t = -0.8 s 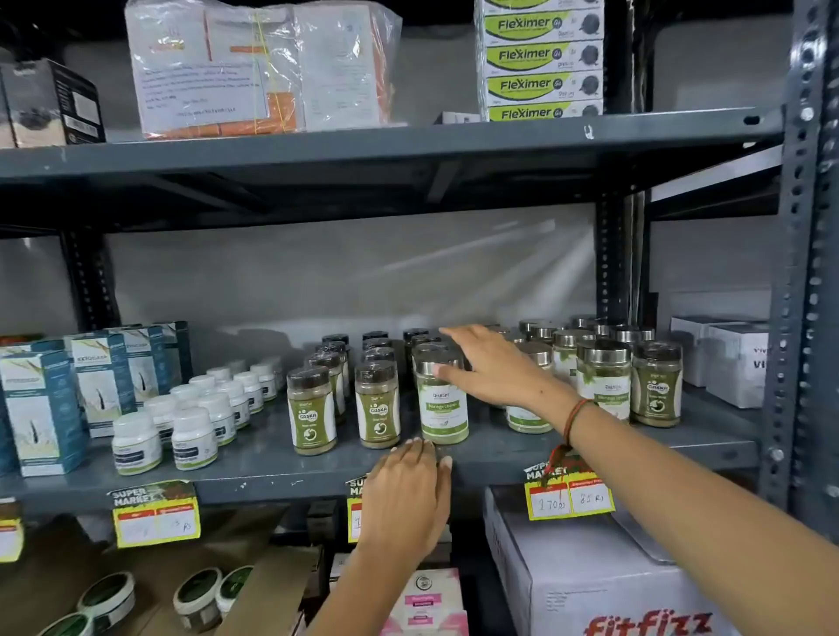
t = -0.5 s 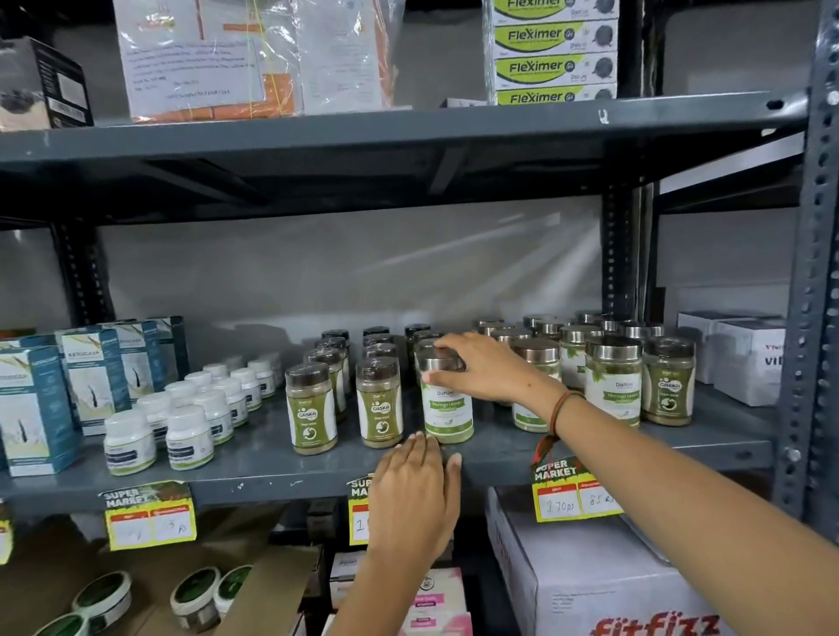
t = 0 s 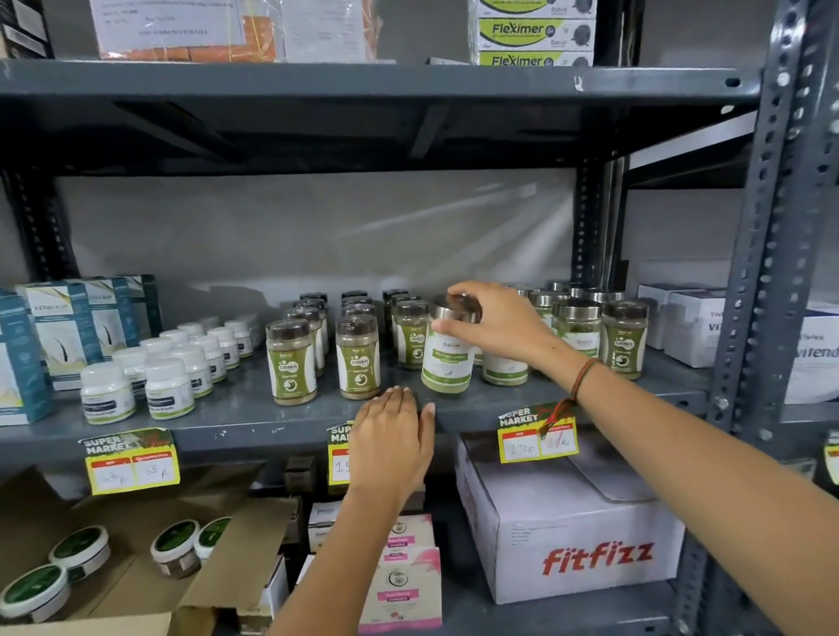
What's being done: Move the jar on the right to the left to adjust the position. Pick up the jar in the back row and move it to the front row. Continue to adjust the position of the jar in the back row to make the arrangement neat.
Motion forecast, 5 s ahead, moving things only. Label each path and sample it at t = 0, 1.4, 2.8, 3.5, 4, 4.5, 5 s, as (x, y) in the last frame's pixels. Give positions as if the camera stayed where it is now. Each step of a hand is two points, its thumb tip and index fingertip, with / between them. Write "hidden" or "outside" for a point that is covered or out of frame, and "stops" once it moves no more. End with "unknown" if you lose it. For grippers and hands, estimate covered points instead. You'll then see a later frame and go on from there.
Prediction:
silver-lidded jar with white and green label: (450, 348) (675, 347) stops
dark-lidded jar with olive green label: (624, 340) (624, 340) (579, 235) (421, 348) stops
right hand: (433, 322)/(448, 291) (643, 324)/(686, 308) (564, 242)/(585, 191) (409, 342)/(414, 304) (408, 346)/(413, 304) (496, 302)/(511, 276) (639, 318)/(668, 298)

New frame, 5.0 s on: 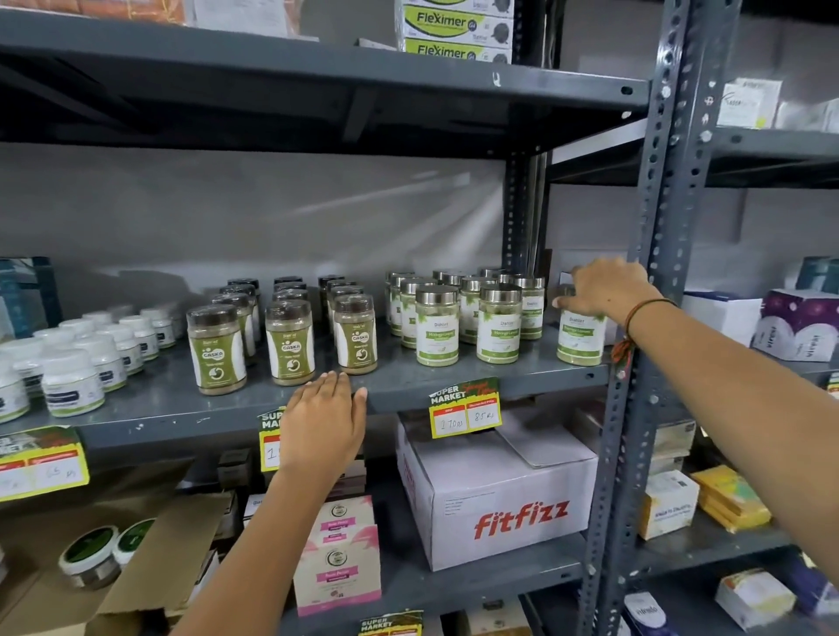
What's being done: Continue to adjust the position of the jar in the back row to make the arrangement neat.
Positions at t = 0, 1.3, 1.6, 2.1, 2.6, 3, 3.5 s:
silver-lidded jar with white and green label: (582, 325) (554, 323) stops
right hand: (553, 301)/(579, 283) (520, 280)/(534, 247) (481, 301)/(504, 291) (477, 301)/(495, 290) (465, 283)/(487, 258) (356, 311)/(361, 274) (338, 319)/(352, 291)

